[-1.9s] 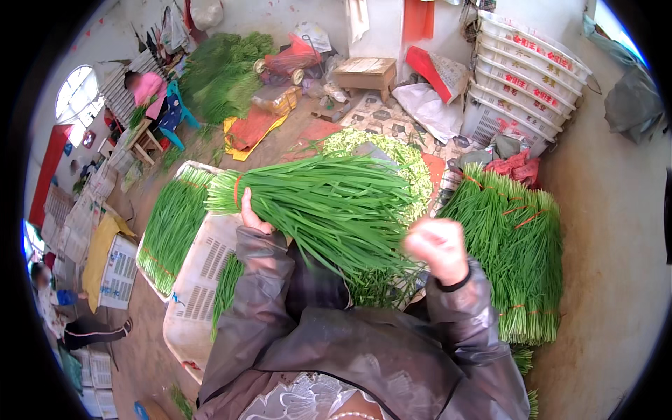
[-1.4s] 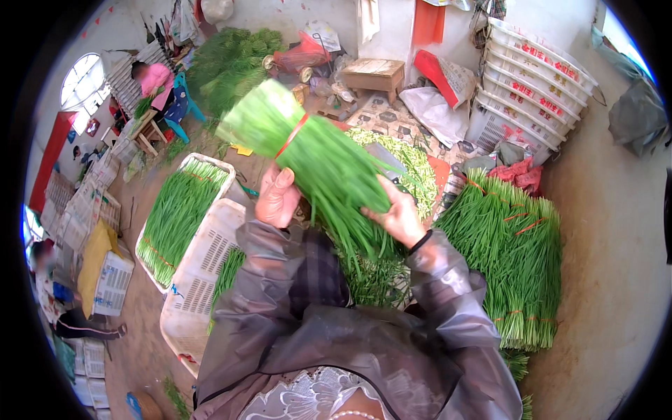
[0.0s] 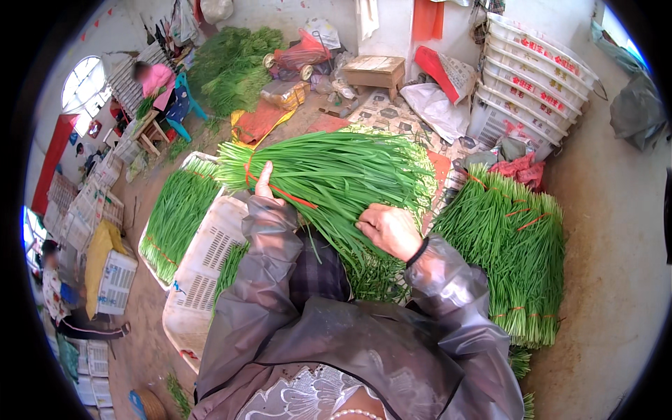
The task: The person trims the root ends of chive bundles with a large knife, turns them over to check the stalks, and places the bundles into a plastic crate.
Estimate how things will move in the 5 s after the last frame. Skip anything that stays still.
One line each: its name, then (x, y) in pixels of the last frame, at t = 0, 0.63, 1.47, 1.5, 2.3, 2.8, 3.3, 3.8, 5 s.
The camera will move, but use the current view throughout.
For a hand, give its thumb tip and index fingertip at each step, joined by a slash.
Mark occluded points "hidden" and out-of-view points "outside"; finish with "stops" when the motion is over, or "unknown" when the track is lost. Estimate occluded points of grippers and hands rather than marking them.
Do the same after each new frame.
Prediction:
chive bundle tied with red band: (320, 181) (324, 182) (327, 182) (326, 181) (328, 176) (325, 175) (346, 161) (331, 194) (329, 184)
left hand: (270, 163)/(280, 159) (271, 166)/(281, 163) (276, 162)/(287, 160) (274, 162)/(286, 160) (270, 164)/(286, 162) (269, 161)/(285, 154) (315, 166)/(311, 134) (305, 164)/(307, 153) (287, 162)/(296, 157)
right hand: (359, 225)/(366, 222) (401, 182)/(396, 194) (387, 181)/(396, 199) (405, 175)/(407, 197) (392, 221)/(384, 239) (358, 277)/(364, 285) (386, 209)/(391, 181) (374, 218)/(393, 169) (336, 216)/(343, 232)

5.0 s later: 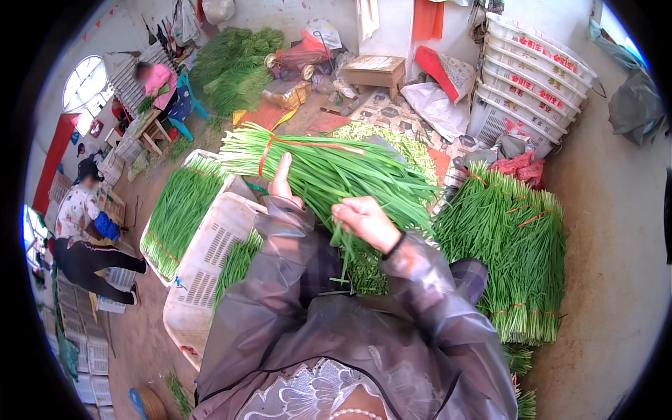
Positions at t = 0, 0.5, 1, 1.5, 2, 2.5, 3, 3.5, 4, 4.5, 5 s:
left hand: (286, 156)/(295, 152) (270, 165)/(288, 163) (273, 166)/(288, 165) (274, 166)/(292, 165) (269, 166)/(289, 164) (275, 161)/(295, 159) (263, 166)/(282, 163) (267, 167)/(283, 165) (264, 164)/(282, 160) (268, 157)/(286, 149) (276, 158)/(289, 149)
right hand: (334, 208)/(341, 223) (391, 229)/(394, 244) (398, 203)/(393, 220) (357, 214)/(361, 215) (460, 254)/(452, 265) (344, 219)/(353, 222) (384, 314)/(376, 319) (326, 283)/(334, 282) (387, 230)/(384, 243) (355, 202)/(370, 202) (383, 202)/(389, 215)

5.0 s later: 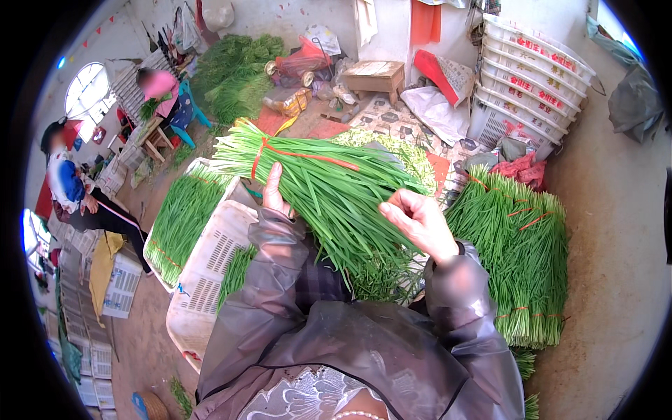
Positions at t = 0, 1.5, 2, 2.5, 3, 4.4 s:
chive bundle tied with red band: (320, 187) (329, 212) (329, 214) (327, 207) (336, 203) (341, 201)
left hand: (278, 164)/(291, 155) (301, 191)/(307, 181) (303, 195)/(316, 187) (291, 191)/(306, 186) (300, 185)/(313, 186) (300, 186)/(318, 185)
right hand: (382, 209)/(388, 222) (420, 226)/(415, 202) (343, 200)/(342, 200) (422, 274)/(427, 267) (394, 217)/(396, 198) (326, 233)/(344, 241)

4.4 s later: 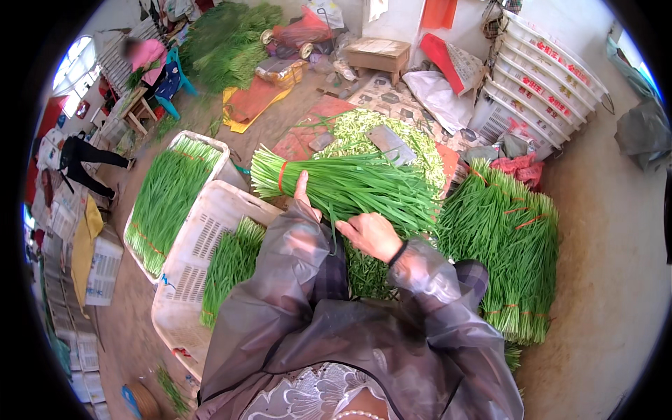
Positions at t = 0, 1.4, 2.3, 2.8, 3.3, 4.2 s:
chive bundle tied with red band: (344, 189) (342, 186) (341, 187) (344, 187) (347, 187) (329, 168)
left hand: (298, 171)/(318, 170) (293, 168)/(316, 173) (290, 171)/(314, 174) (294, 169)/(318, 168) (298, 168)/(320, 169) (315, 187)/(300, 147)
right hand: (332, 229)/(350, 237) (386, 237)/(394, 237) (351, 277)/(355, 283) (351, 286)/(354, 279) (412, 187)/(408, 175) (352, 191)/(356, 148)

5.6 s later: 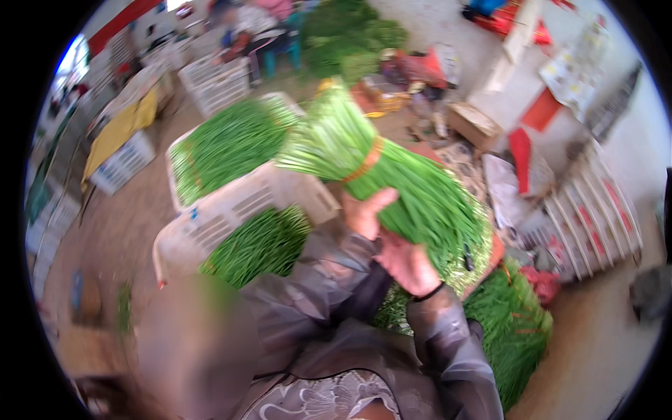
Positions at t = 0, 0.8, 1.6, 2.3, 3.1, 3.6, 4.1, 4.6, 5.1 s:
chive bundle tied with red band: (397, 184) (273, 191) (249, 187) (209, 192) (229, 261) (242, 284) (251, 295) (246, 290) (249, 290)
left hand: (391, 195)/(385, 169) (300, 199)/(296, 181) (278, 199)/(267, 185) (250, 204)/(243, 186) (203, 297)/(207, 289) (221, 293)/(221, 296) (236, 310)/(232, 308) (231, 312)/(227, 298) (232, 319)/(228, 303)
right hand: (416, 249)/(379, 226) (308, 236)/(309, 183) (303, 227)/(303, 179) (283, 233)/(269, 175) (283, 274)/(258, 254) (278, 306)/(256, 292) (280, 310)/(260, 298) (275, 307)/(256, 300) (273, 299)/(258, 294)

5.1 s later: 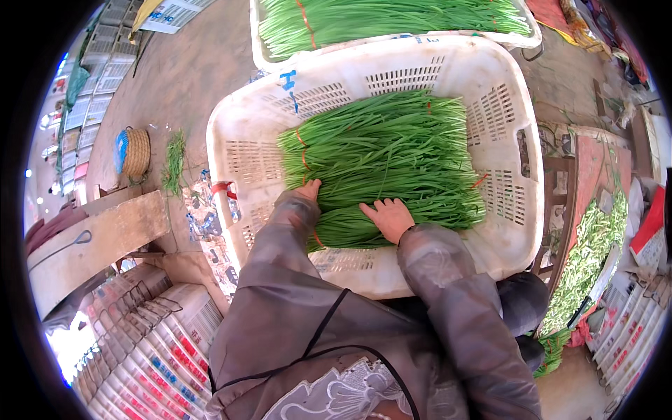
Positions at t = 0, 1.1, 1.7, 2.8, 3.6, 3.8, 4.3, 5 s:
chive bundle tied with red band: (359, 227) (372, 226) (391, 218) (410, 230) stops
left hand: (312, 212)/(313, 188) (333, 234)/(310, 202) (388, 239)/(382, 186) (366, 152)/(361, 149) (496, 147)/(496, 110) (404, 180)/(401, 179) (375, 227)/(366, 231) (369, 174)/(364, 176)
right hand: (380, 219)/(361, 205) (404, 244)/(390, 220) (527, 289)/(539, 267) (534, 283)/(538, 274) (533, 282)/(539, 273) (532, 282)/(538, 273) (533, 284)/(539, 275) (458, 369)/(456, 367)

